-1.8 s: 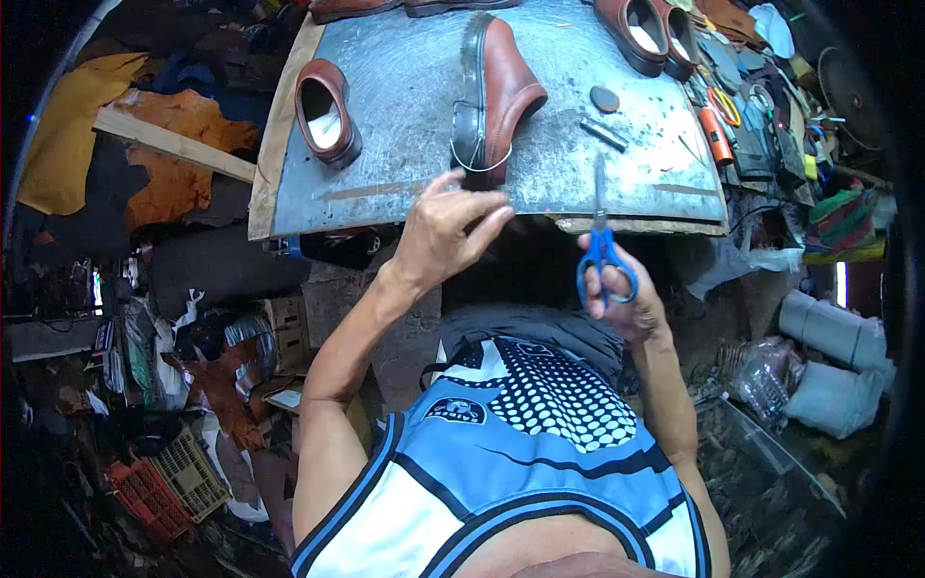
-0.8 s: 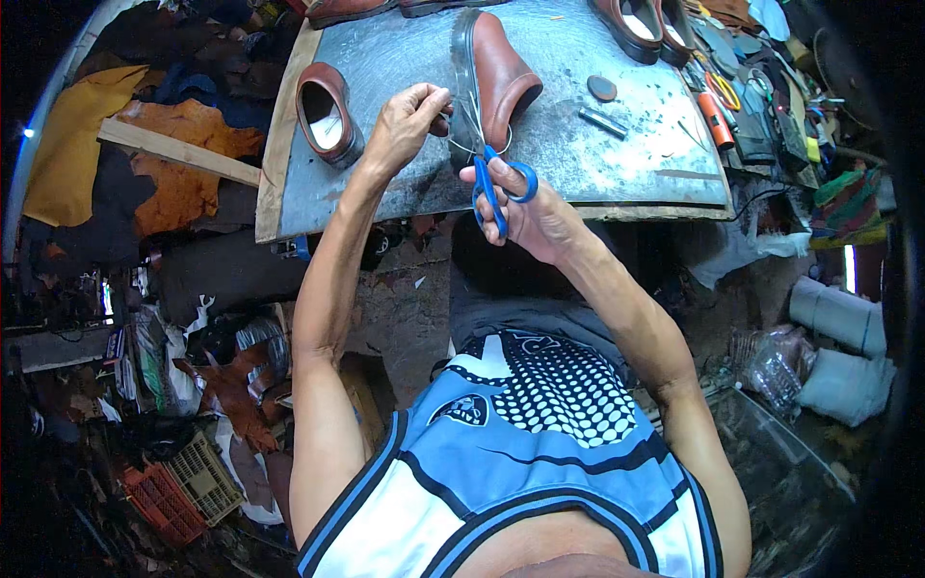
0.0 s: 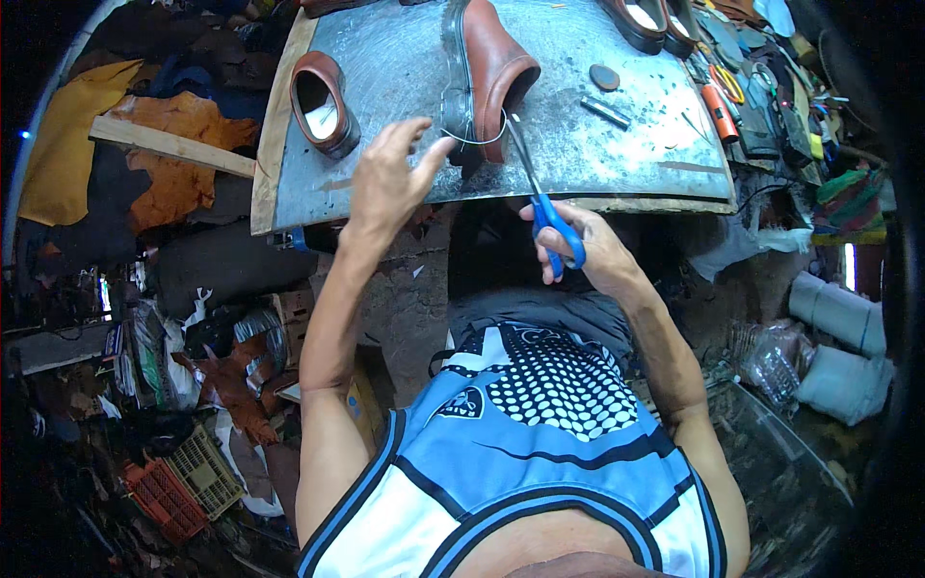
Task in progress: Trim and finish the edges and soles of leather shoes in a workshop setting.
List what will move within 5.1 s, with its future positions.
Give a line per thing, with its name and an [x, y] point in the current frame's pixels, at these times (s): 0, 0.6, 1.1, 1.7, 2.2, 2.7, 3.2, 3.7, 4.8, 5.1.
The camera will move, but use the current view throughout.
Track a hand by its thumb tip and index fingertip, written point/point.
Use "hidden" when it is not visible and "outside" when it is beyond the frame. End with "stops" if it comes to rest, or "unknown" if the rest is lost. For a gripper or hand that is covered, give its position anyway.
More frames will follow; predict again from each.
blue-handled scissors: [542, 202] [531, 193] [540, 210] [525, 206] [510, 195] [493, 183] [487, 184] [513, 255] [504, 177] [485, 231]
left hand: [449, 156]/[429, 129] [454, 121]/[442, 127] [479, 157]/[469, 131] [459, 168]/[449, 141] [458, 130]/[456, 115] [464, 129]/[460, 122] [460, 123]/[457, 122] [470, 111]/[467, 88] [462, 114]/[458, 119] [398, 105]/[418, 101]
right hand: [538, 232]/[528, 218] [542, 211]/[511, 215] [536, 245]/[521, 219] [536, 232]/[505, 232] [534, 208]/[483, 222] [510, 204]/[466, 215] [478, 215]/[468, 212] [507, 305]/[510, 265] [511, 195]/[481, 212] [483, 274]/[479, 260]

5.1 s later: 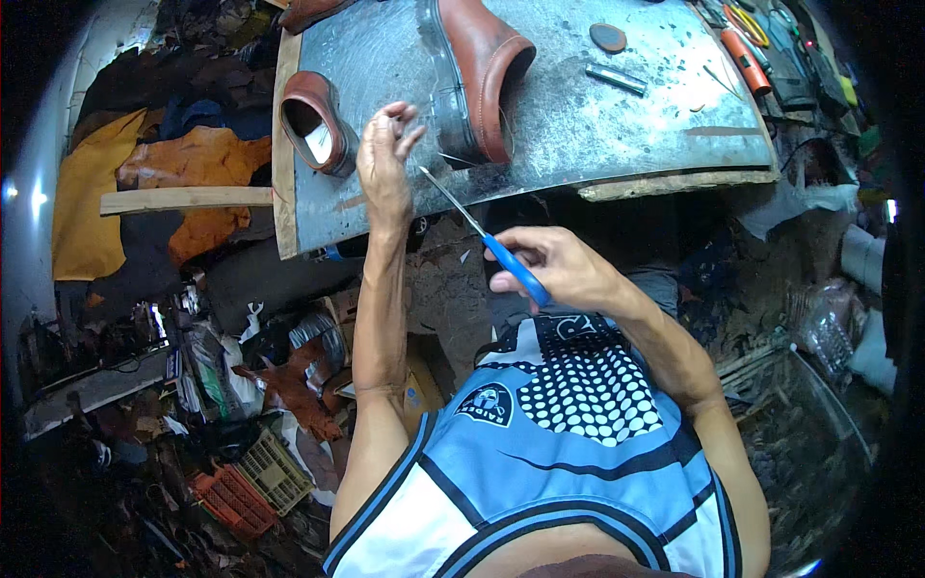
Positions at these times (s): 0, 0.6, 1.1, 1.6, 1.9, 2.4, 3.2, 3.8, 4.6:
blue-handled scissors: [488, 240] [501, 187] [522, 217] [597, 178] [612, 113] stops
brown leather shoe: [477, 75] [477, 75] [477, 75] [477, 75] [419, 84] [398, 93] [435, 103] [449, 98] [404, 92]
left hand: [380, 118]/[404, 105] [459, 130]/[455, 110] [442, 129]/[439, 136] [509, 144]/[414, 84] [404, 138]/[381, 115] [370, 145]/[377, 120] [457, 180]/[388, 123] [456, 166]/[403, 118] [363, 134]/[381, 126]
right hand: [493, 284]/[492, 265] [543, 196]/[493, 218] [541, 242]/[516, 240] [603, 200]/[615, 152] [646, 134]/[623, 116] [396, 118]/[413, 104] [482, 148]/[475, 151] [475, 144]/[477, 161] [398, 121]/[404, 103]

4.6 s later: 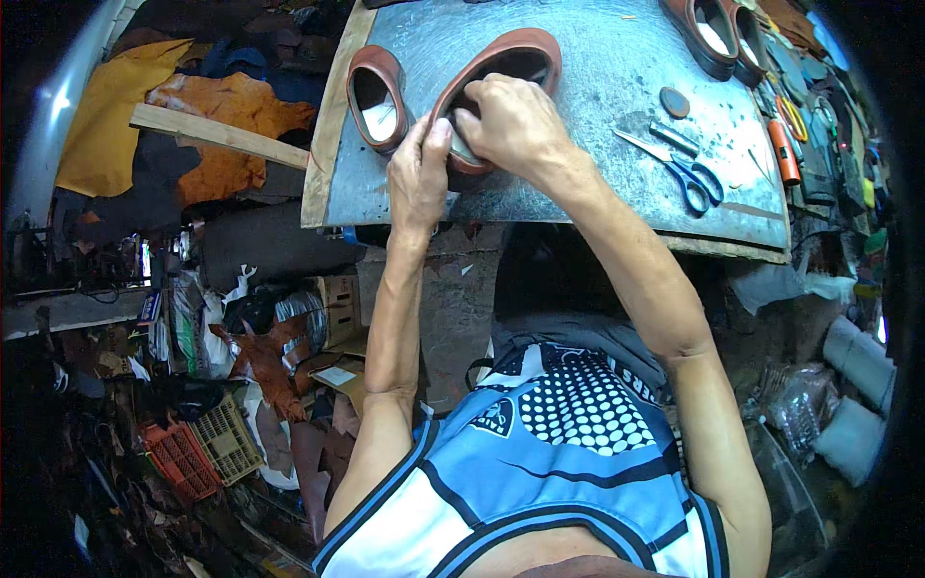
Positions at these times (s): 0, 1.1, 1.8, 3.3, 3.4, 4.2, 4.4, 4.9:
brown leather shoe: [494, 95] [565, 125] [570, 131] [504, 111] [504, 111] [507, 109] [511, 110] [535, 122]
left hand: [439, 121]/[448, 120] [567, 204]/[522, 136] [574, 215]/[532, 140] [475, 158]/[460, 133] [474, 158]/[460, 133] [476, 151]/[461, 128] [477, 152]/[461, 127] [531, 186]/[487, 135]
right hand: [468, 120]/[476, 106] [557, 142]/[557, 133] [566, 144]/[564, 144] [517, 121]/[519, 115] [535, 115]/[536, 110] [520, 113]/[526, 104] [521, 117]/[524, 108] [545, 105]/[544, 121]

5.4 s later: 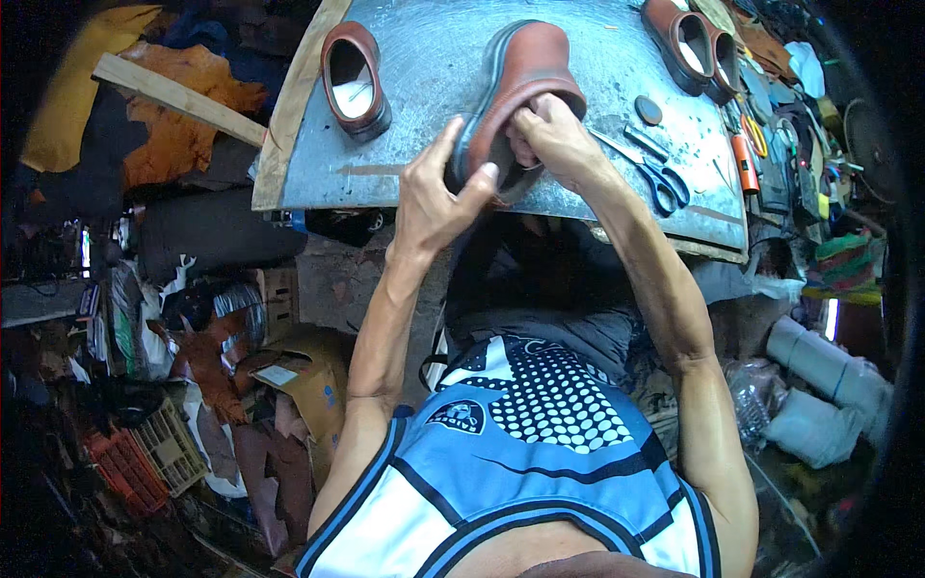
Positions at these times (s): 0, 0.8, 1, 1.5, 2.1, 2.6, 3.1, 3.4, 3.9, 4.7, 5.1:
blue-handled scissors: [645, 171] [645, 171] [645, 171] [645, 171] [645, 171] [645, 171] [645, 171] [645, 171] [645, 171] [646, 177] [675, 236]
brown leather shoe: [520, 104] [485, 92] [498, 96] [508, 97] [527, 95] [544, 108] [564, 121] [561, 119] [563, 122] [585, 132] [585, 132]
left hand: [487, 170]/[451, 121] [433, 125]/[439, 108] [456, 137]/[439, 110] [449, 139]/[438, 108] [481, 148]/[449, 117] [505, 170]/[486, 125] [510, 161]/[500, 123] [503, 160]/[497, 123] [506, 159]/[497, 123] [546, 154]/[537, 123] [540, 138]/[543, 128]
right hand: [507, 109]/[502, 121] [493, 107]/[483, 117] [546, 77]/[521, 91] [546, 113]/[523, 129] [486, 125]/[492, 113] [518, 136]/[531, 132] [535, 156]/[537, 145] [527, 153]/[533, 146] [534, 154]/[539, 138] [659, 204]/[661, 176] [663, 269]/[653, 223]

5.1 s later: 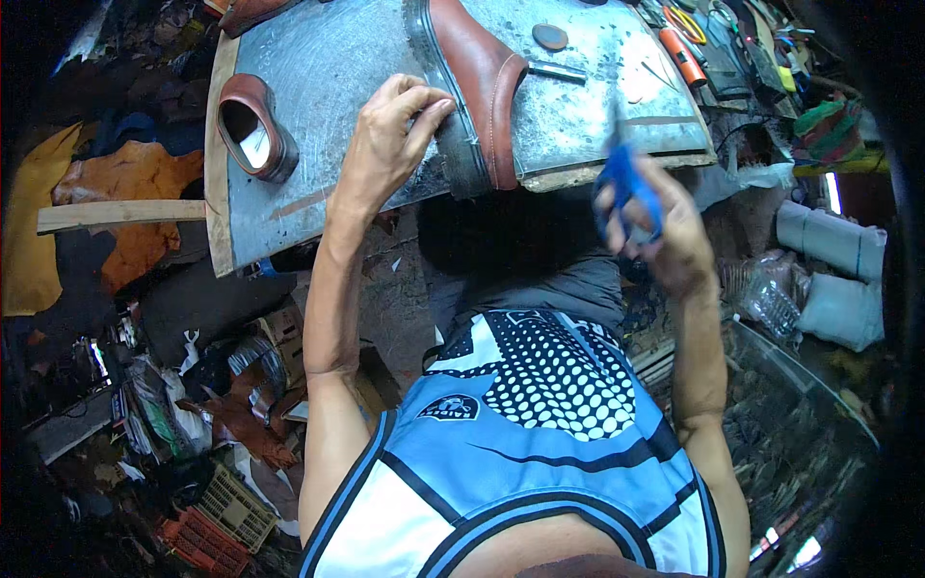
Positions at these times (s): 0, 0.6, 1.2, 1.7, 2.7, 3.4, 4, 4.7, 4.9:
blue-handled scissors: [622, 166] [510, 201] [513, 238] [533, 226] [487, 181] [484, 168] [626, 103] stops
brown leather shoe: [471, 92] [471, 92] [471, 92] [471, 92] [471, 92] [471, 92] [471, 92] [417, 183] [433, 183]
left hand: [444, 111]/[445, 98] [454, 118]/[453, 102] [411, 111]/[409, 114] [458, 109]/[456, 91] [447, 110]/[440, 106] [437, 92]/[434, 92] [455, 113]/[396, 95] [383, 231]/[423, 207] [398, 222]/[438, 196]
right hand: [623, 204]/[602, 155] [552, 206]/[494, 228] [518, 277]/[497, 259] [545, 257]/[508, 251] [528, 194]/[456, 218] [521, 165]/[462, 189] [643, 121]/[641, 97] [434, 290]/[424, 261] [457, 239]/[436, 212]

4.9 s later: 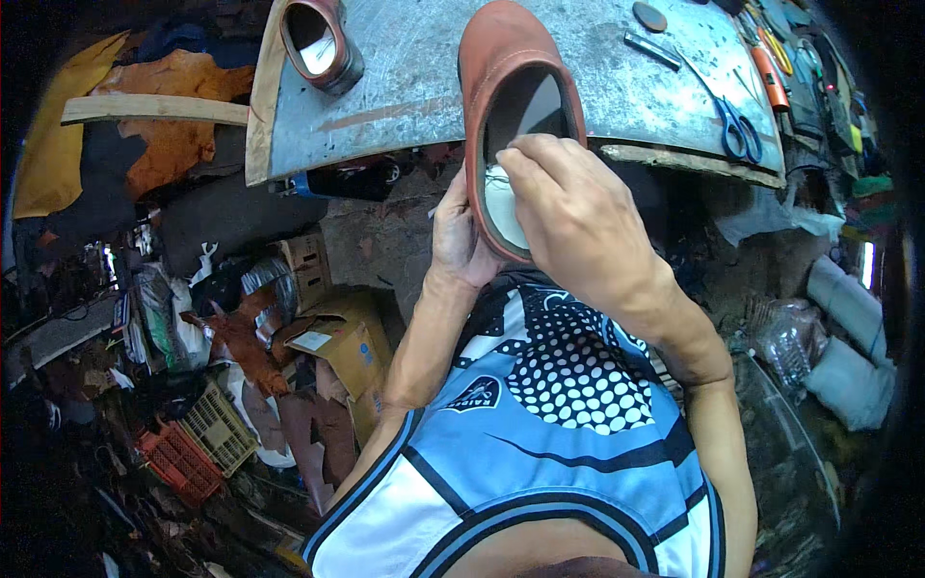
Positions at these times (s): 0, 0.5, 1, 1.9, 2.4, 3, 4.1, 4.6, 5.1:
brown leather shoe: [520, 127] [551, 143] [542, 138] [517, 140] [534, 149] [523, 119] [514, 147] [537, 140] [555, 145]
left hand: [460, 164]/[509, 146] [504, 157]/[531, 127] [491, 150]/[553, 142] [478, 148]/[531, 137] [479, 148]/[535, 137] [507, 140]/[556, 137] [459, 133]/[517, 123] [487, 126]/[546, 126] [507, 133]/[558, 136]
right hand: [525, 194]/[510, 160] [554, 195]/[557, 173] [576, 191]/[561, 156] [522, 188]/[518, 167] [566, 185]/[564, 148] [548, 184]/[541, 160] [508, 173]/[498, 151] [597, 184]/[599, 179] [670, 191]/[662, 187]

